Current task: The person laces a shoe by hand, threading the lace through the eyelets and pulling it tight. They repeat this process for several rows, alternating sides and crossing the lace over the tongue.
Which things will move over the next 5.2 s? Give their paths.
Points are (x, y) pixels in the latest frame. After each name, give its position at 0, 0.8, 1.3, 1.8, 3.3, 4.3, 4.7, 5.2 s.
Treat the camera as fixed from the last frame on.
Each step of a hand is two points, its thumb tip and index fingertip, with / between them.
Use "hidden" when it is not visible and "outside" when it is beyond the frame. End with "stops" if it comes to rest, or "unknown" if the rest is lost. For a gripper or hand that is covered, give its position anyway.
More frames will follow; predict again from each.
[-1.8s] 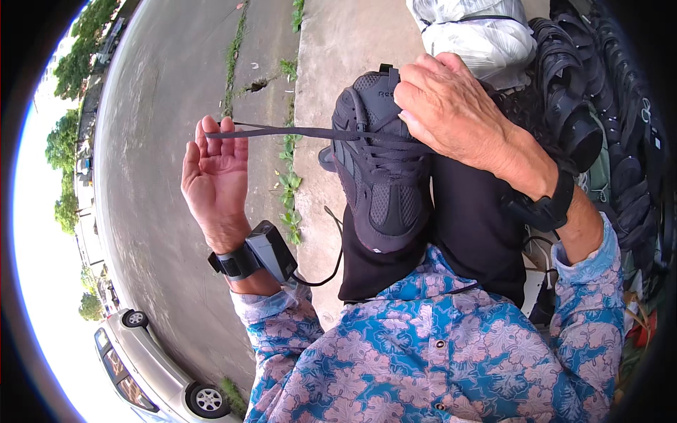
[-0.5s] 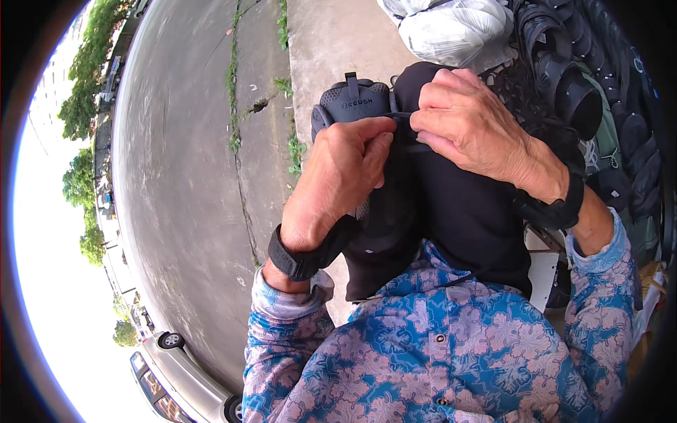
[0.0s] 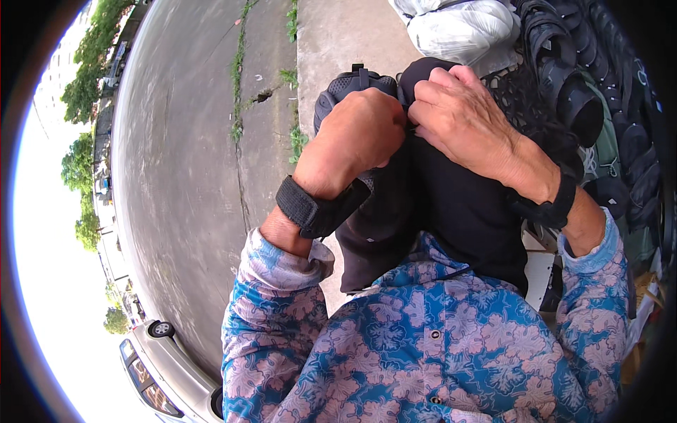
dark grey Reebok sneaker: (379, 182) (377, 175) (378, 179) (389, 172) (386, 186) (384, 175) (367, 158) (376, 157)
dark flat shoelace: (408, 123) (403, 127) (404, 129) (414, 125) (409, 105) (521, 146) (349, 143) (340, 142)
left hand: (390, 126)/(396, 135) (388, 130)/(394, 132) (391, 131)/(398, 129) (402, 123)/(407, 120) (411, 137)/(410, 129) (402, 110)/(399, 92) (218, 104)/(238, 96) (154, 218)/(153, 219)
right hand: (424, 119)/(424, 117) (421, 123)/(417, 118) (427, 131)/(420, 126) (424, 123)/(427, 117) (410, 34)/(400, 45) (579, 49)/(576, 47) (402, 109)/(403, 105) (404, 108)/(410, 104)

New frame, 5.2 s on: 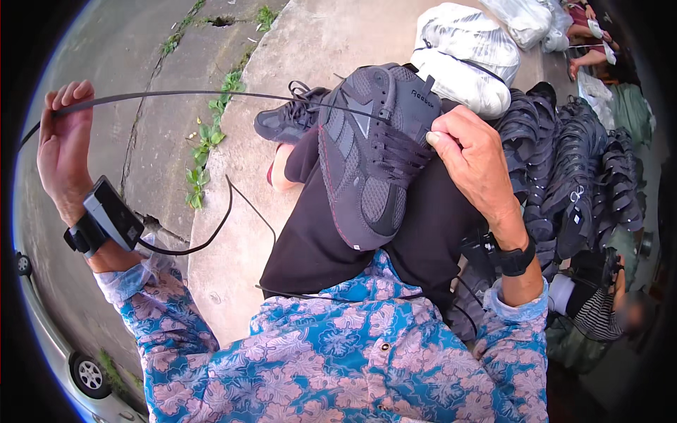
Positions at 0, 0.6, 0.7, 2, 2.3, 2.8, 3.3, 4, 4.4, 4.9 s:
dark flat shoelace: (389, 135) (391, 139) (390, 140) (392, 142) (398, 144) stops
left hand: (49, 114)/(47, 114) (238, 42)/(261, 39) (261, 40)/(282, 43) (365, 62)/(365, 51) (375, 91)/(375, 80) (380, 129)/(385, 111) (377, 123)/(380, 113) (390, 119)/(388, 112) (394, 118)/(391, 113) (386, 113)/(383, 110)
right hand: (435, 135)/(442, 135) (432, 133)/(440, 131) (431, 133)/(439, 131) (421, 123)/(433, 117) (422, 124)/(432, 119) (417, 126)/(429, 122) (416, 126)/(428, 122) (422, 124)/(433, 120) (420, 137)/(430, 136) (416, 133)/(425, 130)

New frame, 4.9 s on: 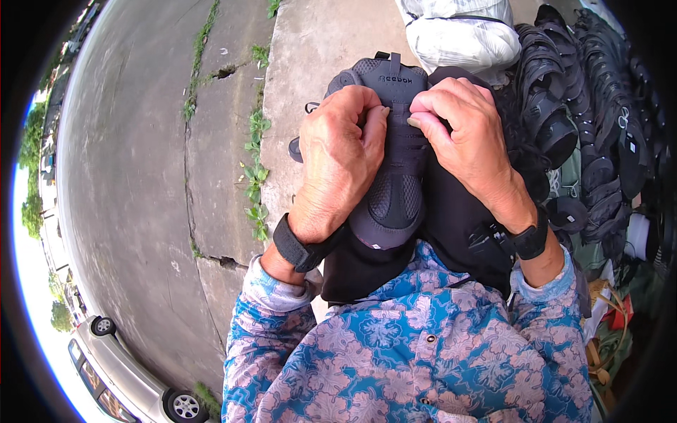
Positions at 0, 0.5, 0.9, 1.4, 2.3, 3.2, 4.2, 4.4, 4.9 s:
dark grey Reebok sneaker: (396, 157) (397, 158) (408, 163) (380, 156) (366, 158) (364, 157) (370, 158) (375, 156) (383, 157)
dark flat shoelace: (402, 140) (401, 141) (407, 124) (404, 126) (385, 141) (385, 127) (390, 125) (393, 123) (405, 127)
left hand: (377, 111)/(373, 109) (378, 112)/(370, 111) (395, 116)/(389, 108) (360, 84)/(375, 73) (367, 110)/(364, 96) (128, 114)/(123, 116) (336, 102)/(328, 98) (346, 92)/(342, 87) (378, 115)/(386, 99)
right hand: (416, 117)/(422, 112) (415, 117)/(424, 113) (419, 117)/(425, 114) (477, 132)/(481, 131) (409, 121)/(419, 113) (539, 127)/(542, 122) (433, 121)/(442, 115) (436, 112)/(445, 109) (436, 112)/(447, 107)

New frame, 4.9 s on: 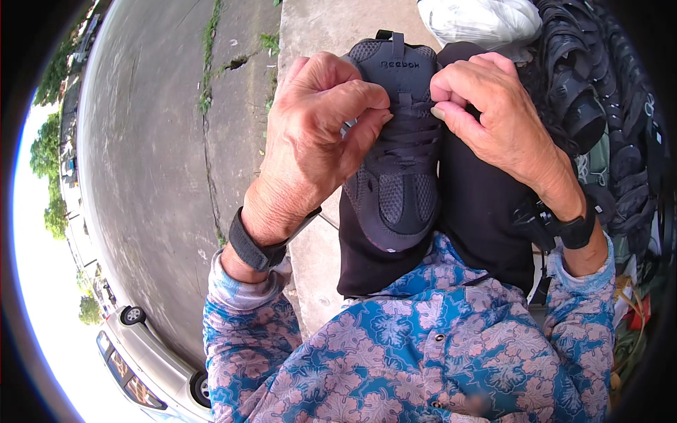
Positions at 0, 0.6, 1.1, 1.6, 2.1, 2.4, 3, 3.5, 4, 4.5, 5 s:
dark grey Reebok sneaker: (396, 148) (392, 147) (398, 145) (397, 148) (395, 149) (391, 149) (395, 149) (384, 153) (375, 150) (383, 150) (383, 150)
dark flat shoelace: (406, 125) (403, 121) (410, 121) (408, 126) (408, 121) (404, 122) (405, 121) (393, 129) (379, 123) (385, 117) (398, 117)
left hand: (377, 114)/(381, 97) (360, 101)/(352, 95) (380, 108)/(383, 93) (380, 104)/(371, 97) (374, 91)/(365, 78) (371, 99)/(364, 88) (382, 103)/(380, 89) (372, 115)/(362, 112) (353, 83)/(341, 103) (301, 106)/(290, 148) (131, 179)/(159, 223)
right hand: (441, 106)/(452, 100) (444, 110)/(454, 102) (442, 106)/(445, 93) (432, 120)/(423, 104) (452, 96)/(470, 102) (459, 129)/(464, 127) (451, 145)/(423, 109) (444, 141)/(416, 109) (449, 133)/(407, 108) (488, 108)/(488, 108) (600, 151)/(591, 145)

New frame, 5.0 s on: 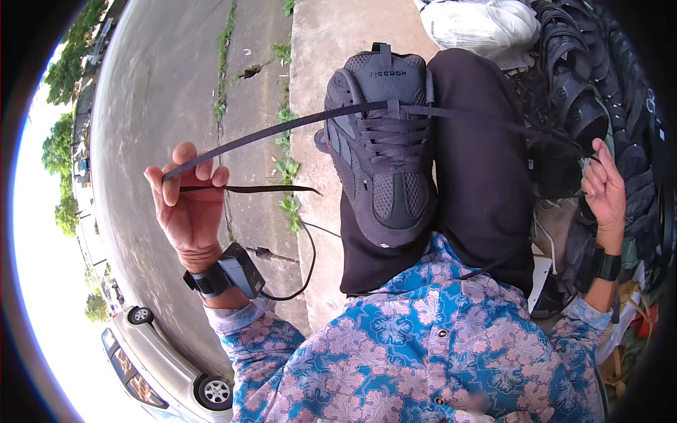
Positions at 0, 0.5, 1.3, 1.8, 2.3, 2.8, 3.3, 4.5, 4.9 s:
left hand: (147, 170)/(170, 212) (101, 248)/(106, 250) (256, 138)/(259, 131) (370, 121)/(368, 105) (367, 122)/(362, 114) (374, 121)/(366, 116) (376, 117)/(367, 112) (305, 90)/(319, 86) (161, 166)/(165, 146)
right hand: (603, 149)/(594, 143) (644, 204)/(643, 190) (468, 120)/(466, 109) (432, 113)/(431, 107) (427, 112)/(421, 100) (418, 111)/(413, 99) (417, 109)/(405, 95) (461, 116)/(470, 121) (525, 103)/(498, 83)

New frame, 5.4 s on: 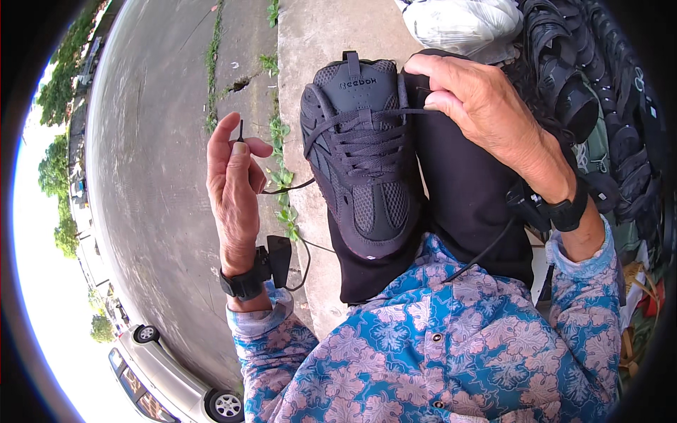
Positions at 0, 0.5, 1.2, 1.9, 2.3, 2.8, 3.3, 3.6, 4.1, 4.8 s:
dark grey Reebok sneaker: (362, 157) (367, 152) (374, 153) (372, 155) (377, 161) (381, 166) (372, 154) (372, 153) (372, 153) (368, 159)
dark flat shoelace: (366, 127) (371, 125) (378, 127) (377, 142) (369, 140) (376, 146) (371, 122) (357, 129) (368, 121) (359, 125)
left hand: (236, 143)/(236, 116) (269, 127)/(281, 124) (327, 125)/(324, 127) (323, 132)/(323, 147) (337, 135)/(342, 148) (344, 135)/(350, 149) (317, 138)/(333, 141) (189, 154)/(204, 136) (207, 132)/(215, 108) (190, 148)/(195, 114)
right hand: (432, 92)/(418, 73) (427, 101)/(437, 103) (424, 103)/(422, 91) (387, 104)/(390, 88) (358, 108)/(349, 105) (359, 124)/(359, 122) (407, 80)/(406, 71) (464, 52)/(469, 50) (461, 59)/(456, 38) (389, 97)/(387, 86)

